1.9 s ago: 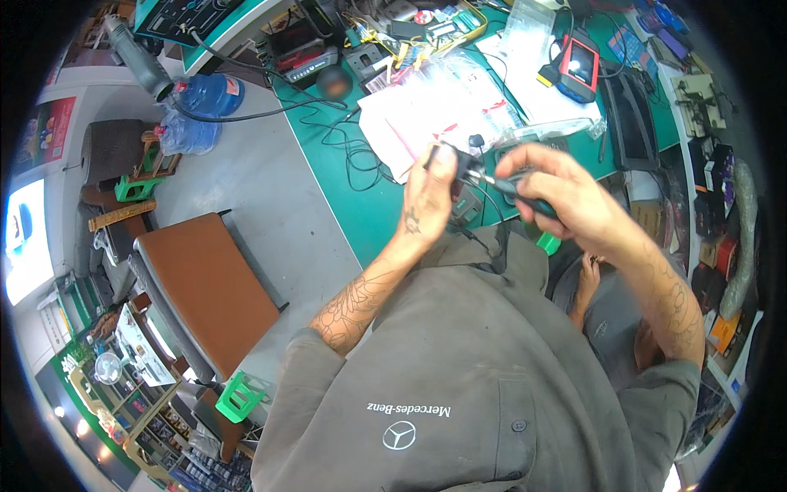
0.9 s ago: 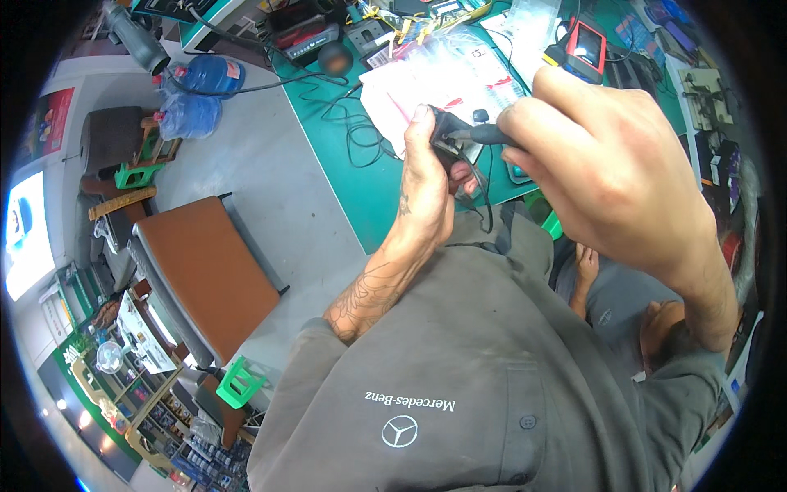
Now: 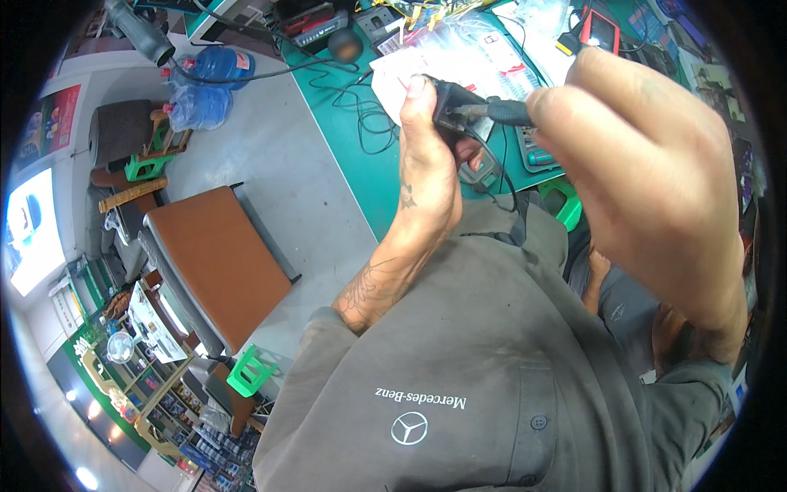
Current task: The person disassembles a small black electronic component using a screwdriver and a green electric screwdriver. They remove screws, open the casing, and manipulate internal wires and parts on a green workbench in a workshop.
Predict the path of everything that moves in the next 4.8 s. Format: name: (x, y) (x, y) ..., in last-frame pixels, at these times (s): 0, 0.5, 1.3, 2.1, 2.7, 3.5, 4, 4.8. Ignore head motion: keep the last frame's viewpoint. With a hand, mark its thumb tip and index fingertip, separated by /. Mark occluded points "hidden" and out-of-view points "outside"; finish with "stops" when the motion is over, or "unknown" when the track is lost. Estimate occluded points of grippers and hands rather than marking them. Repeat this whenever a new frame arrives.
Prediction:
small black component housing with cable: (454, 112) (405, 112) (394, 156) (474, 161) (532, 189) (532, 191) stops
slim black screwdriver: (512, 112) (582, 143) (509, 145) stops
bit and socket case with clear lid: (539, 148) (539, 148) (539, 148) (617, 147) (591, 143) (571, 140) (573, 137) (554, 137)
left hand: (401, 79)/(464, 96) (352, 99)/(429, 113) (362, 139)/(408, 168) (452, 137)/(487, 166) (543, 182)/(516, 168) (540, 176)/(514, 163) (543, 200)/(522, 175) unknown
right hand: (562, 134)/(564, 116) (591, 168)/(592, 150) (543, 171)/(535, 152) (533, 167)/(525, 159) (565, 159)/(573, 163) (570, 156)/(578, 153) (569, 158)/(581, 146) (583, 165)/(580, 149)

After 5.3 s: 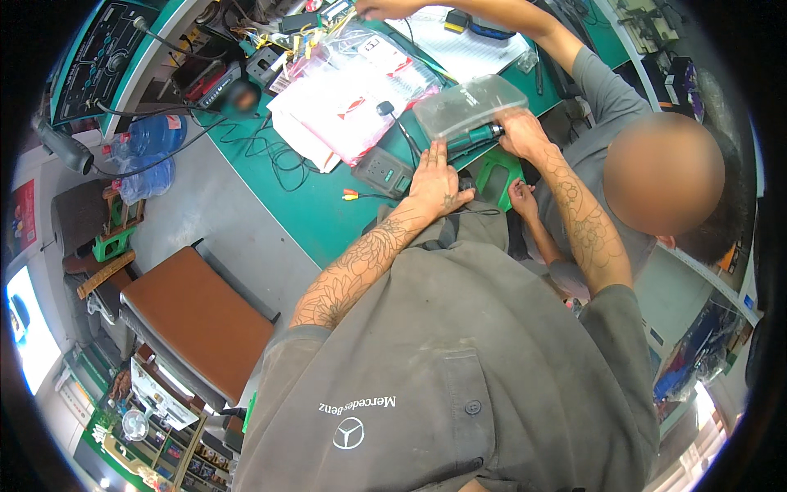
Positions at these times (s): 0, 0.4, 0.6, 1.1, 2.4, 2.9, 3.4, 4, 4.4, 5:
small black component housing with cable: (465, 186) (459, 179) (454, 175) (443, 164) (269, 267) (351, 247) (390, 230) (416, 214) stops
green-handled screwdriver: (476, 135) (496, 125) (496, 123) (547, 146) (483, 207) (499, 137) (500, 117) (452, 206) stops
left hand: (469, 195)/(445, 170) (469, 175)/(442, 154) (459, 152)/(431, 129) (458, 176)/(429, 158) (221, 268)/(284, 245) (310, 239)/(360, 232) (385, 224)/(393, 215) (410, 200)/(419, 207) (412, 202)/(420, 208) (413, 206)/(420, 211)
right hand: (506, 137)/(498, 118) (485, 126)/(482, 113) (465, 118)/(462, 114) (525, 120)/(512, 112) (476, 211)/(474, 207) (464, 138)/(470, 127) (477, 135)/(463, 143) (489, 120)/(490, 119) (484, 111)/(486, 104) (479, 102)/(485, 97)

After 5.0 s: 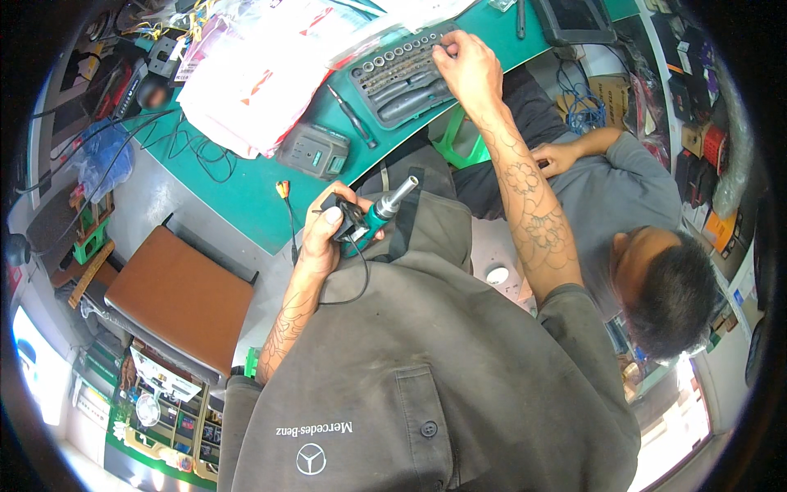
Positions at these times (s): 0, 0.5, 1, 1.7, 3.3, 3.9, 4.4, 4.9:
small black component housing with cable: (347, 219) (345, 217) (346, 218) (345, 215) (284, 183) (259, 196) (265, 200) (278, 190)
green-handled screwdriver: (376, 218) (375, 216) (375, 216) (374, 212) (322, 183) (358, 238) (329, 237) (310, 245)
metal screwdriver bit: hidden hidden hidden hidden (314, 81) (261, 224) (241, 228) hidden
left hand: (336, 209)/(354, 204) (334, 208)/(353, 202) (334, 208)/(354, 203) (332, 206)/(352, 199) (242, 159)/(302, 160) (214, 183)/(274, 186) (223, 186)/(273, 193) (240, 177)/(286, 181)
right hand: (437, 49)/(446, 41) (439, 45)/(446, 43) (429, 49)/(436, 48) (431, 49)/(441, 50) (324, 209)/(322, 169) (390, 259)/(365, 218) (373, 260)/(338, 224) (379, 263)/(314, 247)

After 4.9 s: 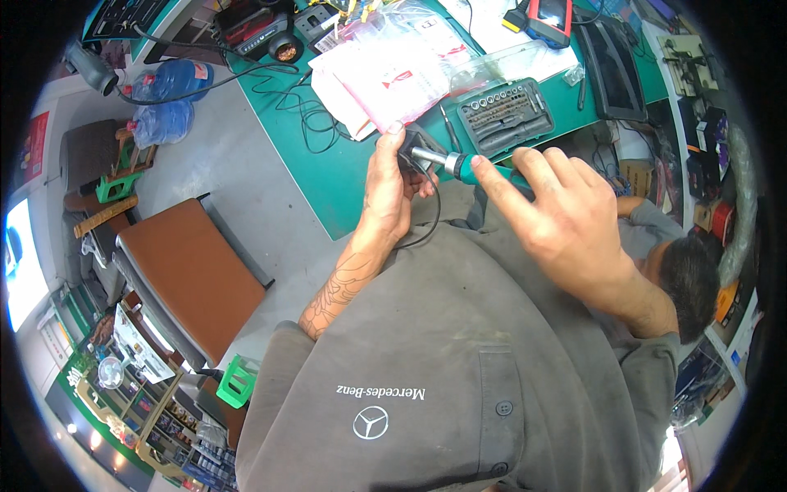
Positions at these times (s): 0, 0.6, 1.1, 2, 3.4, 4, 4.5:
small black component housing with cable: (417, 150) (407, 152) (410, 156) (402, 173) (398, 233) (402, 236) (415, 244)
green-handled screwdriver: (477, 171) (479, 181) (469, 177) (475, 190) (467, 246) (472, 249) (474, 257)
left hand: (393, 125)/(421, 148) (402, 128)/(413, 138) (403, 131)/(420, 153) (412, 157)/(406, 166) (393, 183)/(412, 216) (396, 194)/(409, 218) (409, 207)/(413, 232)
right hand: (518, 200)/(490, 166) (508, 208)/(487, 174) (503, 207)/(486, 180) (486, 212)/(478, 173) (525, 285)/(497, 257) (512, 282)/(493, 244) (521, 286)/(495, 255)

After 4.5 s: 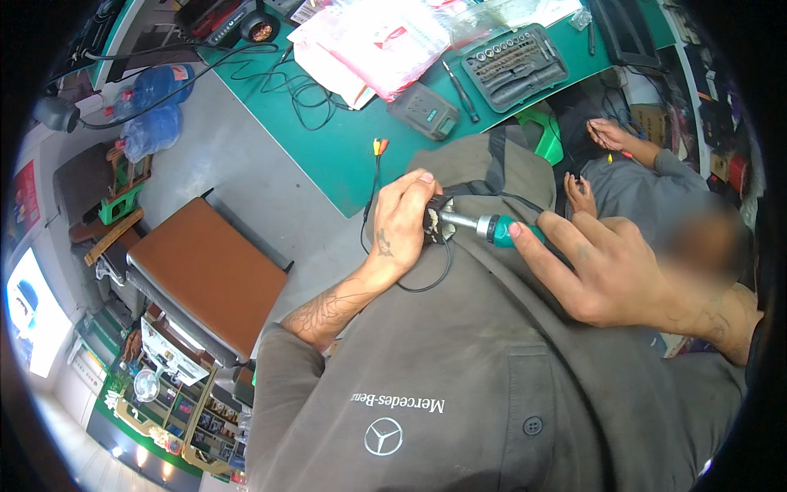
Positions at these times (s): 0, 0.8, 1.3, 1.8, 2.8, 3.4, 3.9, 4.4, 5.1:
small black component housing with cable: (438, 219) (441, 219) (444, 211) (441, 209) (420, 197) (432, 208) (441, 199) (442, 201) (454, 189)
green-handled screwdriver: (509, 232) (519, 232) (517, 221) (510, 224) (526, 213) (446, 130) (465, 113) (458, 109) (476, 116)
metal screwdriver bit: hidden hidden hidden hidden (425, 182) (304, 54) (341, 18) (341, 15) (378, 35)
left hand: (427, 178)/(434, 205) (429, 175)/(435, 203) (437, 169)/(444, 197) (435, 170)/(437, 197) (412, 145)/(432, 173) (397, 134)/(445, 133) (386, 179)/(446, 149) (393, 188)/(443, 163) (385, 170)/(453, 154)
right hand: (562, 261)/(533, 229) (545, 263)/(529, 223) (552, 244)/(535, 224) (546, 251)/(522, 225) (555, 249)/(540, 196) (456, 239)/(433, 158) (457, 245)/(447, 154) (449, 258)/(448, 152) (463, 236)/(464, 149)

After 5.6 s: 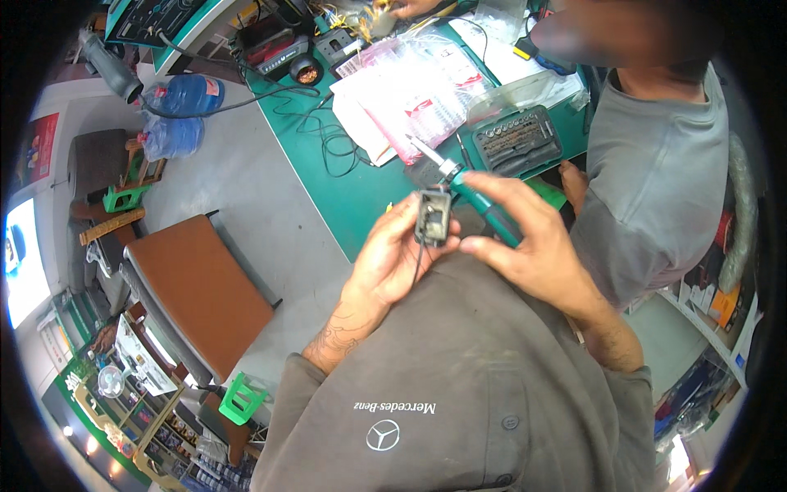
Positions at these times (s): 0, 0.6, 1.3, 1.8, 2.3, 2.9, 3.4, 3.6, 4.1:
small black component housing with cable: (433, 218) (400, 193) (402, 195) (412, 208) (407, 202) (438, 232) (446, 246) (442, 246) (432, 236)
green-handled screwdriver: (473, 193) (476, 217) (467, 209) (451, 212) (464, 206) (480, 214) (496, 231) (493, 230) (483, 220)
metal screwdriver bit: (412, 139) (409, 188) hidden hidden hidden (402, 188) (420, 197) (415, 196) (396, 188)
left hand: (405, 196)/(438, 192) (375, 173)/(395, 161) (382, 174)/(402, 166) (398, 186)/(418, 186) (390, 181)/(406, 174) (444, 188)/(449, 207) (464, 198)/(458, 218) (460, 197)/(454, 220) (439, 184)/(443, 209)
right hand: (472, 244)/(473, 183) (508, 251)/(496, 214) (502, 237)/(491, 211) (486, 241)/(477, 221) (479, 225)/(488, 207) (470, 230)/(478, 190) (475, 239)/(484, 209) (474, 240)/(484, 211) (479, 250)/(484, 199)

